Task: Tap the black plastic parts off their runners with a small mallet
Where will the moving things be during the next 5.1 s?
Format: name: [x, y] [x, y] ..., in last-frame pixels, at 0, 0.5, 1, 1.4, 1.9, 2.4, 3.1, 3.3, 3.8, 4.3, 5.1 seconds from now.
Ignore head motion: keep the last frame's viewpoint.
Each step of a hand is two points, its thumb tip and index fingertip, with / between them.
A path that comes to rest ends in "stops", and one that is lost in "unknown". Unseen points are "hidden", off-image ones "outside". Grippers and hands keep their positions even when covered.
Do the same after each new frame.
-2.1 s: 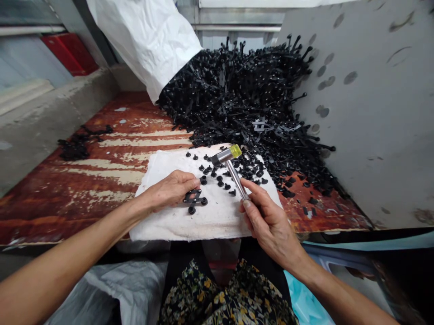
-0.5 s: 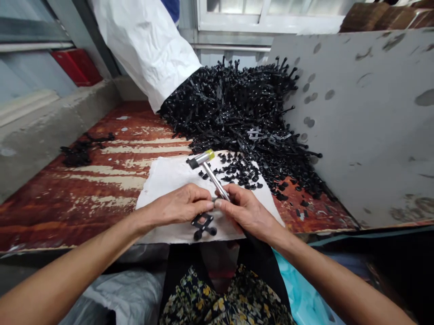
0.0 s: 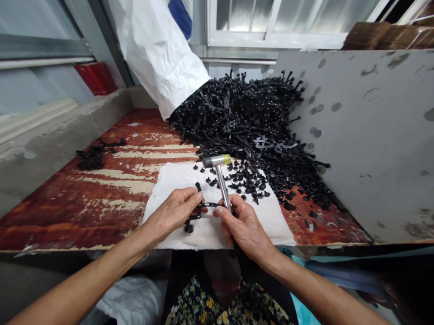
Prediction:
small mallet with yellow and black head: [224, 194] [240, 194] [239, 193] [238, 193] [238, 193] [238, 193] [238, 192] [238, 192] [238, 192] [236, 192] [231, 173]
black plastic lattice piece: [199, 208] [198, 191] [199, 189] stops
left hand: [210, 194]/[201, 210] [206, 180]/[203, 188] [206, 179]/[204, 187] [206, 179]/[203, 188] [206, 178]/[201, 187] [206, 179]/[201, 187] [207, 178]/[201, 187] stops
right hand: [216, 206]/[219, 209] [235, 205]/[234, 207] [234, 204]/[232, 206] [234, 205]/[231, 206] [234, 205]/[231, 207] [234, 206]/[232, 207] [234, 205]/[232, 206] [235, 205]/[232, 206] [234, 204]/[232, 205] [240, 203]/[229, 194] [243, 196]/[228, 173]

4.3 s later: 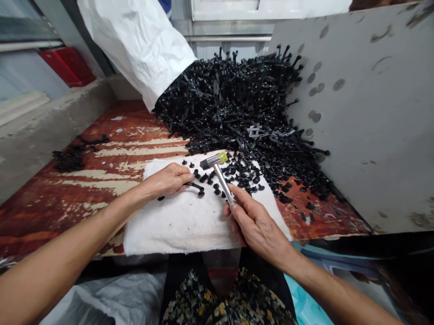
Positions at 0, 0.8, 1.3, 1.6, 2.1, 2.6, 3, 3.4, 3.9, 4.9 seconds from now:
small mallet with yellow and black head: [226, 190] [219, 168] [217, 173] [231, 179] [238, 193] [241, 190] [245, 187] [252, 186] [254, 193] [243, 193]
black plastic lattice piece: [182, 186] [183, 187] [184, 187] [181, 184] [155, 177] hidden hidden hidden hidden hidden
black plastic lattice piece: hidden hidden hidden hidden hidden hidden hidden [206, 141] [227, 215] [196, 199]
left hand: [194, 177]/[186, 185] [195, 179]/[184, 186] [195, 179]/[183, 187] [193, 176]/[186, 183] [157, 166]/[158, 161] [90, 117]/[92, 112] [202, 147]/[199, 141] [201, 141]/[195, 138] [227, 214]/[217, 209] [202, 197]/[194, 195]
right hand: [230, 202]/[219, 192] [234, 193]/[217, 168] [233, 191]/[216, 169] [238, 191]/[229, 171] [232, 206]/[233, 194] [235, 200]/[235, 191] [242, 197]/[235, 189] [249, 192]/[240, 191] [240, 203]/[247, 204] [235, 205]/[227, 200]

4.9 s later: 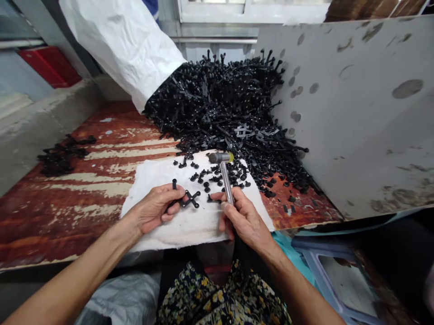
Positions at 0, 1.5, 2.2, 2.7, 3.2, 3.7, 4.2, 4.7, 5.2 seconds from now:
small mallet with yellow and black head: [228, 190] [239, 189] [241, 189] [242, 204] [237, 206] [240, 204] [251, 219] [252, 222] [258, 223]
black plastic lattice piece: [184, 198] [199, 200] [198, 200] [199, 199] [198, 199] [196, 200] [192, 200] [189, 202] [187, 205]
left hand: [190, 195]/[183, 193] [205, 197]/[199, 196] [203, 195]/[197, 195] [206, 198]/[199, 195] [207, 198]/[200, 195] [200, 196]/[194, 196] [198, 196]/[193, 195] [185, 205]/[181, 201] [196, 198]/[187, 199]
right hand: [221, 201]/[214, 197] [230, 195]/[224, 195] [234, 199]/[229, 192] [261, 231]/[243, 202] [263, 231]/[240, 204] [263, 228]/[241, 204] [271, 239]/[252, 213] [272, 245]/[255, 220] [269, 244]/[260, 220]

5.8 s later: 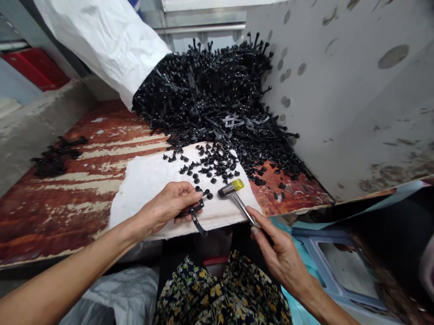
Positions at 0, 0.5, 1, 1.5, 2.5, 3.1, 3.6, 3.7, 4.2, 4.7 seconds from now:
small mallet with yellow and black head: [245, 210] [246, 211] [246, 212] [245, 205] [236, 199] [240, 198] [242, 202] [249, 191] [236, 187] [236, 186]
black plastic lattice piece: [194, 208] [196, 207] [196, 208] [196, 206] [198, 208] [198, 208] [194, 210] [196, 210] [206, 200] [189, 200]
left hand: [213, 195]/[194, 201] [213, 194]/[196, 202] [213, 194]/[197, 202] [214, 195]/[198, 201] [203, 196]/[198, 208] [204, 197]/[196, 209] [204, 198]/[195, 208] [209, 203]/[198, 213] [188, 199]/[186, 209] [193, 190]/[180, 198]
right hand: [254, 228]/[243, 206] [255, 228]/[244, 206] [254, 228]/[244, 205] [257, 227]/[245, 201] [261, 222]/[238, 197] [265, 226]/[246, 198] [255, 219]/[240, 197] [245, 210]/[237, 197] [216, 193]/[226, 197] [226, 195]/[224, 202]

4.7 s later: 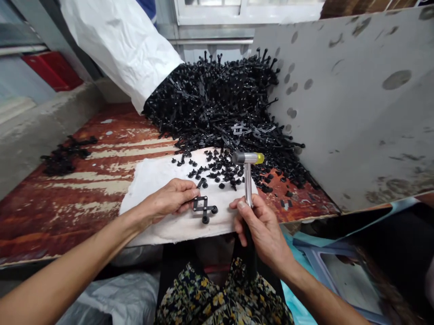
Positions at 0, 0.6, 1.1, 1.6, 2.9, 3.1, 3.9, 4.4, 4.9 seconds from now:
small mallet with yellow and black head: [248, 192] [249, 193] [249, 193] [248, 193] [240, 190] [236, 192] [230, 203] stops
black plastic lattice piece: [201, 204] [201, 200] [199, 202] [198, 200] [196, 202] [196, 203] [177, 217] [179, 223] [180, 224]
left hand: [206, 194]/[192, 202] [211, 192]/[192, 197] [208, 193]/[195, 199] [207, 194]/[193, 197] [204, 194]/[191, 199] [203, 195]/[188, 199] [192, 204]/[172, 212] [193, 210]/[174, 217] [193, 210]/[175, 218]
right hand: [239, 200]/[234, 208] [240, 199]/[232, 203] [240, 200]/[232, 204] [240, 200]/[231, 205] [246, 203]/[235, 189] [247, 207]/[235, 188] [245, 221]/[229, 199] stops

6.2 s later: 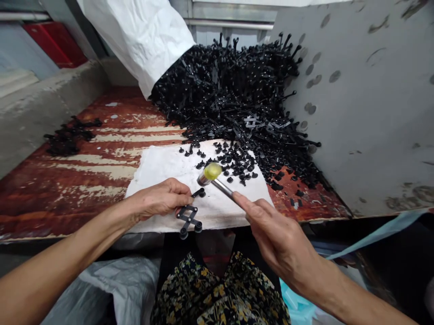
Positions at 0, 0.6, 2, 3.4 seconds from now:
small mallet with yellow and black head: [231, 194] [229, 199] [252, 180] [251, 180]
black plastic lattice piece: [187, 213] [186, 215] [201, 184] [198, 182]
left hand: [201, 205]/[184, 208] [199, 205]/[183, 209] [215, 174]/[207, 183] [213, 174]/[203, 182]
right hand: [256, 222]/[234, 193] [255, 222]/[232, 195] [247, 191]/[242, 195] [248, 191]/[242, 198]

